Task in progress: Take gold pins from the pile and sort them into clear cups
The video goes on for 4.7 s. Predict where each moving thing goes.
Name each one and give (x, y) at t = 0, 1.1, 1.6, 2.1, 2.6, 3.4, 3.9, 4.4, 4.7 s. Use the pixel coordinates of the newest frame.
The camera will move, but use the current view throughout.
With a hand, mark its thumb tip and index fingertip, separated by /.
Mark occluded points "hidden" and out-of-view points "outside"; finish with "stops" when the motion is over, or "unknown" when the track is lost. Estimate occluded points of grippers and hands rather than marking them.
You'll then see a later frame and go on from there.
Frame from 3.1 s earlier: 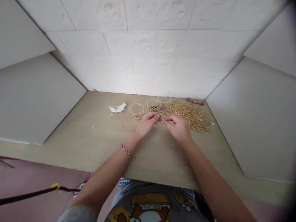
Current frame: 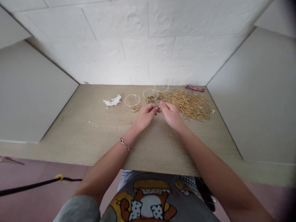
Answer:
right hand: (159, 102)/(162, 112) (159, 103)/(164, 112) (159, 104)/(163, 112) (159, 104)/(161, 112) (159, 104)/(159, 113) (160, 104)/(161, 113) (161, 103)/(163, 111) (154, 91)/(149, 92) (154, 92)/(151, 95)

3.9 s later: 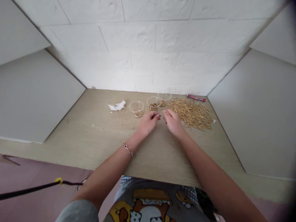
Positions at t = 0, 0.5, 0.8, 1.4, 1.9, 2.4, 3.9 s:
left hand: (159, 115)/(161, 119) (160, 120)/(163, 123) (161, 120)/(163, 123) (162, 121)/(164, 123) (162, 121)/(165, 123) (163, 121)/(164, 123) (159, 115)/(161, 118)
right hand: (164, 110)/(166, 119) (158, 98)/(153, 99) (158, 100)/(155, 103) (151, 102)/(153, 103) (156, 103)/(155, 105) (153, 104)/(154, 102) (163, 107)/(166, 116)

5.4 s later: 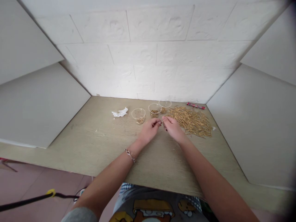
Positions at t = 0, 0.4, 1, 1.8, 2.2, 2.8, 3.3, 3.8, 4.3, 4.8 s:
left hand: (160, 123)/(162, 125) (161, 122)/(164, 124) (161, 122)/(164, 125) (159, 123)/(161, 125) (159, 123)/(161, 123) (140, 105)/(141, 106) (141, 109)/(142, 112) (137, 122)/(140, 122) (138, 122)/(137, 119) (139, 125)/(135, 123)

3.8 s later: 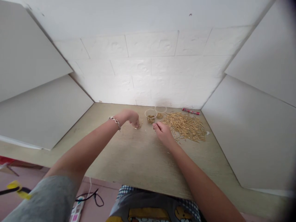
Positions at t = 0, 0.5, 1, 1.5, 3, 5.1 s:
clear plastic cup with small gold pieces: (138, 123) (138, 123) (138, 123) (138, 123) hidden (134, 127)
right hand: (154, 125)/(156, 131) (154, 124)/(157, 130) (154, 124)/(156, 130) (154, 125)/(156, 131) (151, 129)/(155, 134) (143, 130)/(142, 130)

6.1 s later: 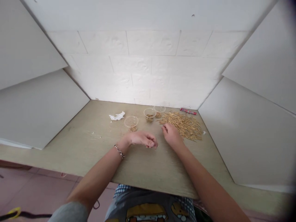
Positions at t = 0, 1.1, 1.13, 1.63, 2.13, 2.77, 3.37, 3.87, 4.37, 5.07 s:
small gold beaded pin: (162, 126) (155, 129) (155, 129) (156, 128) (157, 128) (153, 122) (154, 124) stops
left hand: (157, 137)/(157, 140) (156, 125)/(160, 127) (157, 125)/(159, 128) (157, 126)/(156, 131) (157, 126)/(156, 132) (153, 122)/(152, 128) (154, 123)/(153, 129) stops
right hand: (162, 127)/(162, 130) (154, 132)/(153, 133) (154, 131)/(153, 132) (158, 129)/(157, 133) (159, 129)/(157, 134) (159, 115)/(161, 125) (155, 118)/(157, 128) stops

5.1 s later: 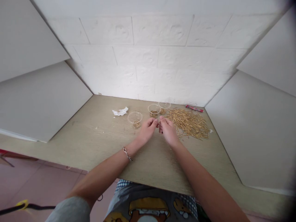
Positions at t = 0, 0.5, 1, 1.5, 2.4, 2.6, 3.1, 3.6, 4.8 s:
left hand: (158, 120)/(158, 127) (157, 120)/(157, 127) (159, 120)/(157, 127) (159, 120)/(158, 127) (158, 120)/(158, 126) (159, 120)/(158, 126) (158, 118)/(158, 125) (154, 116)/(154, 120) (158, 119)/(158, 126)

